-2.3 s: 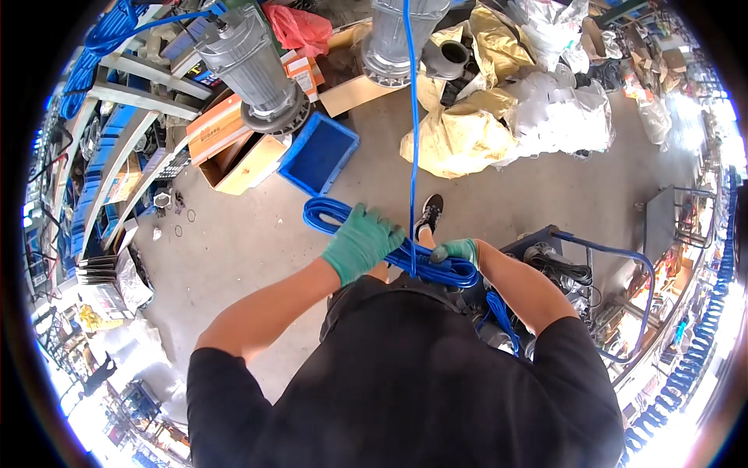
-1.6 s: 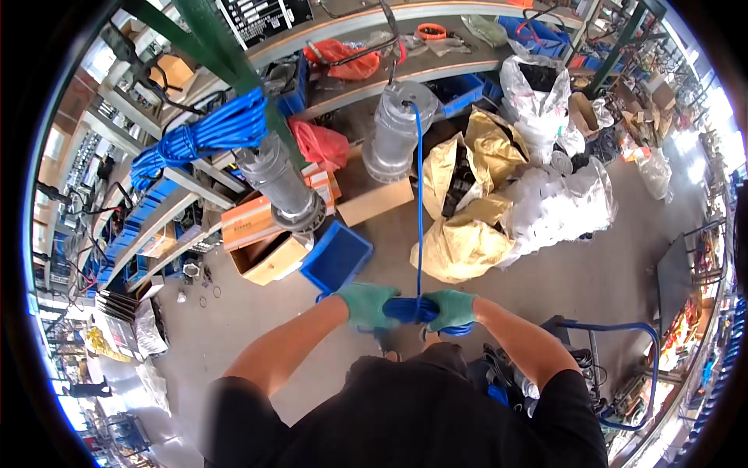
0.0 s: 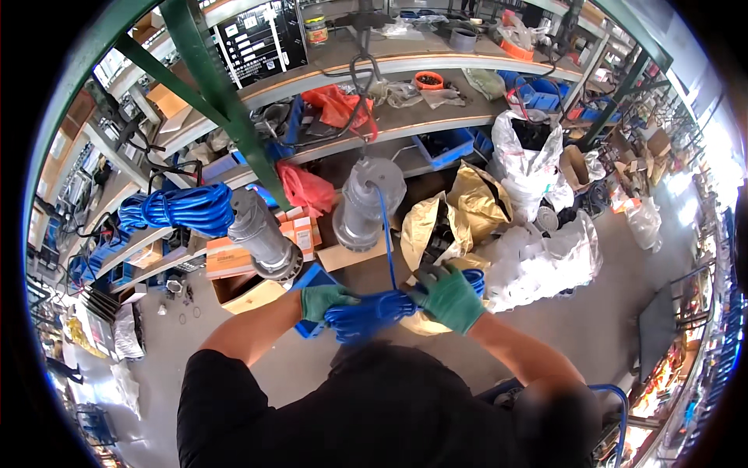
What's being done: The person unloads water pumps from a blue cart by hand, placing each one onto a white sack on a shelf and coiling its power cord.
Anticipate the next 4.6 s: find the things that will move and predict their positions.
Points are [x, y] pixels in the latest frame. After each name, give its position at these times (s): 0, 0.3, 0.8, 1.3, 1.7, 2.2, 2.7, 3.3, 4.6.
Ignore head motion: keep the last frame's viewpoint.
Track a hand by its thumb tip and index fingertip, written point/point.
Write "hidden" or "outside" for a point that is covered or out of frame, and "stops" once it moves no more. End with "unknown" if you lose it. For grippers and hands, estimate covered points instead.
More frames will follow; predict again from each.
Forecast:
coiled blue power cord: [386, 309] [381, 303] [379, 298] [293, 195] [335, 88] [344, 121] [397, 126] stops
grey water pump with black cord: hidden hidden hidden hidden hidden hidden [493, 430] [493, 430] [514, 406]
coiled black power cord: hidden hidden hidden hidden hidden hidden hidden [475, 428] [490, 393]
left hand: [360, 301]/[369, 308] [339, 234]/[342, 231] [343, 77]/[354, 66] [309, 141]/[307, 127] [305, 144]/[299, 131] [320, 192]/[316, 182] [366, 271]/[370, 268] [366, 301]/[367, 298] [409, 388]/[404, 382]
right hand: [428, 307]/[409, 285] [402, 310]/[401, 296] [427, 327]/[413, 287] [385, 179]/[338, 130] [356, 106]/[348, 74] [373, 134]/[375, 106] [441, 400]/[446, 398] [472, 447]/[473, 449] [513, 419]/[505, 420]

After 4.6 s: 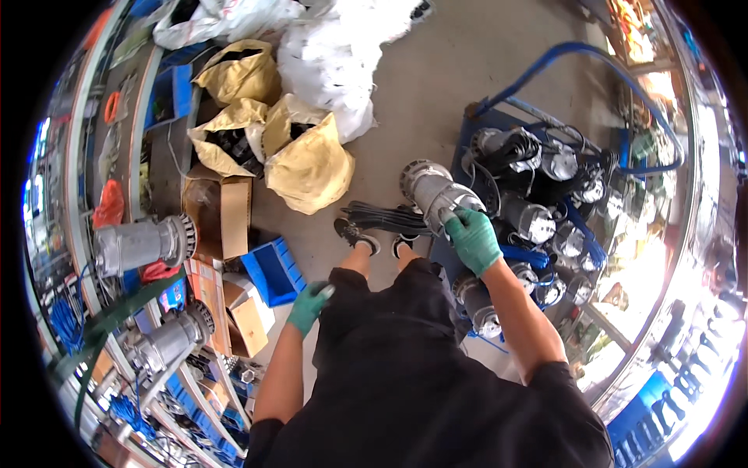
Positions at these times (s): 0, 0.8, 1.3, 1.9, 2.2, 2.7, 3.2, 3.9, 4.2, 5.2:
grey water pump with black cord: [438, 197] [124, 147] [147, 94] [125, 109] [130, 115] [136, 113] [154, 100] [144, 109] [156, 105] [160, 107]
coiled black power cord: [388, 218] [259, 156] [217, 125] [172, 123] [177, 124] [194, 133] [228, 149] [306, 198] [317, 240] [314, 287]
left hand: [330, 289]/[330, 284] [238, 163]/[254, 155] [191, 133]/[209, 119] [159, 125]/[167, 116] [165, 127]/[175, 114] [181, 136]/[194, 130] [240, 138]/[230, 133] [322, 192]/[316, 186] [319, 233]/[298, 232] [309, 291]/[294, 277]
right hand: [447, 217]/[445, 224] [106, 130]/[102, 125] [114, 95]/[99, 95] [94, 106]/[78, 100] [95, 119]/[92, 119] [146, 84]/[135, 88] [185, 53]/[184, 45] [128, 97]/[128, 88] [126, 89]/[135, 80] [331, 239]/[326, 228]

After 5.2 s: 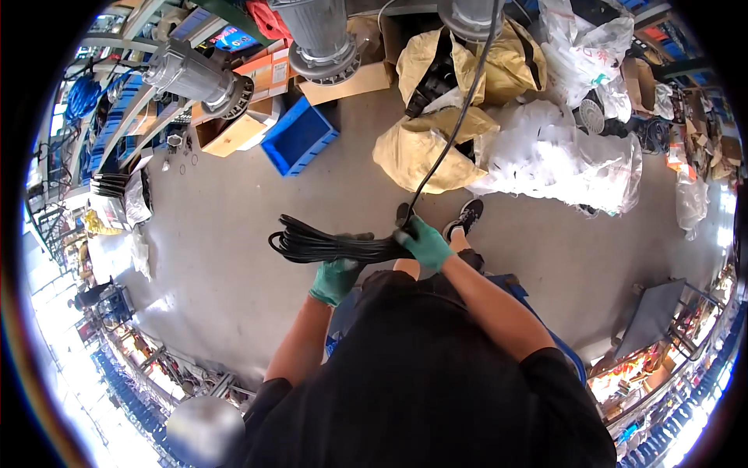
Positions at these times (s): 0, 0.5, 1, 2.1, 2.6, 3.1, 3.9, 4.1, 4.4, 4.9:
coiled black power cord: [345, 246] [384, 253] [416, 259] [459, 259] [475, 252] [486, 226] [517, 181] [557, 175] [561, 157] [518, 100]
left hand: [356, 265]/[358, 239] [306, 227]/[353, 231] [402, 233]/[399, 229] [481, 281]/[460, 272] [447, 254]/[465, 231] [483, 236]/[476, 220] [527, 185]/[512, 161] [515, 179]/[526, 122] [484, 144]/[499, 109] [465, 66]/[472, 80]
right hand: [396, 245]/[400, 231] [453, 274]/[455, 254] [468, 284]/[470, 265] [489, 291]/[488, 267] [502, 275]/[490, 271] [525, 246]/[515, 212] [555, 206]/[551, 165] [574, 209]/[559, 183] [585, 183]/[572, 167] [554, 113]/[555, 87]

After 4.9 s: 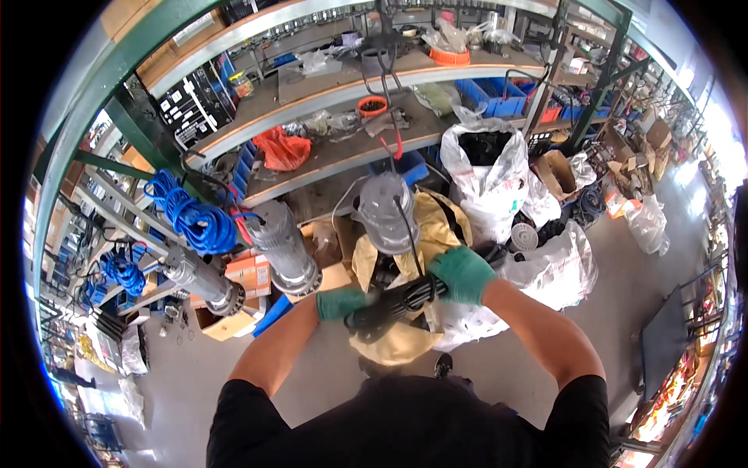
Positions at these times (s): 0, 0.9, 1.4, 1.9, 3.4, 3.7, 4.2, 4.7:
coiled black power cord: [411, 296] [424, 233] [385, 142] [355, 135] [407, 137] stops
coiled black power cord: hidden hidden hidden hidden [486, 450] [489, 454] [515, 465] [484, 467]
left hand: [374, 286]/[386, 287] [328, 130]/[326, 117] [341, 152]/[340, 136] [339, 181]/[330, 170] [337, 357]/[338, 354] [379, 372]/[379, 369] [476, 448]/[509, 438] [493, 456]/[490, 455]
right hand: [439, 292]/[435, 273] [458, 226]/[442, 206] [428, 122]/[399, 84] [405, 146]/[379, 110] [484, 451]/[505, 460] [486, 460]/[493, 465] outside outside

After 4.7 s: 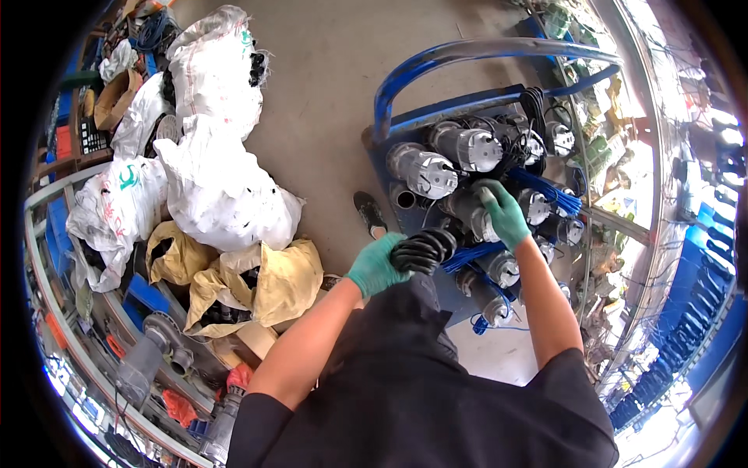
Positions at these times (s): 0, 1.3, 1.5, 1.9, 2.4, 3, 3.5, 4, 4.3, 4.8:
grey water pump with black cord: [422, 171] [105, 336] [88, 338] [83, 305] [73, 288] [80, 273] [86, 273] [93, 262] stops
coiled black power cord: [422, 252] [201, 269] [173, 272] [155, 268] [124, 270] [131, 259] [152, 291] [183, 327] [217, 260] [150, 119]
left hand: [405, 232]/[400, 241] [201, 282]/[202, 255] [165, 274]/[164, 254] [149, 269]/[145, 258] [118, 270]/[119, 261] [124, 258]/[124, 252] [150, 276]/[149, 277] [170, 304]/[181, 302] [173, 221]/[177, 243] [166, 115]/[159, 136]
right hand: [481, 193]/[477, 184] [78, 389]/[113, 398] unknown

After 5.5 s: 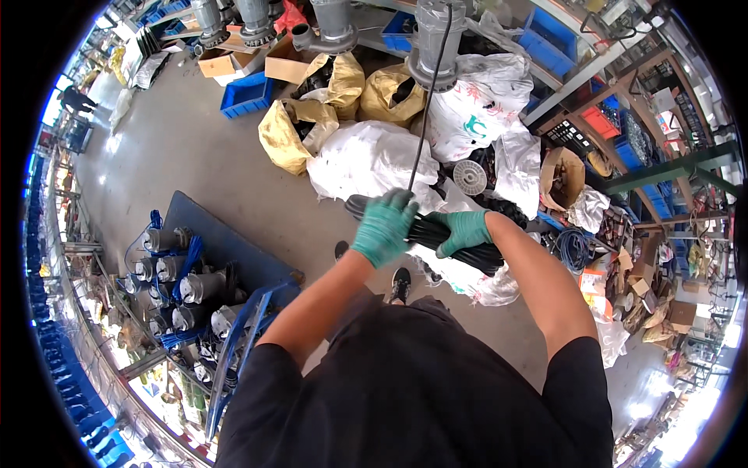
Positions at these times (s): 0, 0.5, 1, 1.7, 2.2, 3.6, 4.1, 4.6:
coiled black power cord: [427, 232] [401, 213] [399, 188] [416, 132] [407, 110] outside outside outside
left hand: [408, 233]/[413, 205] [370, 230]/[373, 225] [353, 195]/[375, 159] [362, 140]/[368, 99] [378, 109]/[389, 130] outside outside [268, 259]/[263, 257]
right hand: [441, 260]/[426, 225] [423, 234]/[413, 194] [416, 213]/[410, 219] [433, 161]/[429, 161] [438, 119]/[431, 102] outside outside [529, 12]/outside

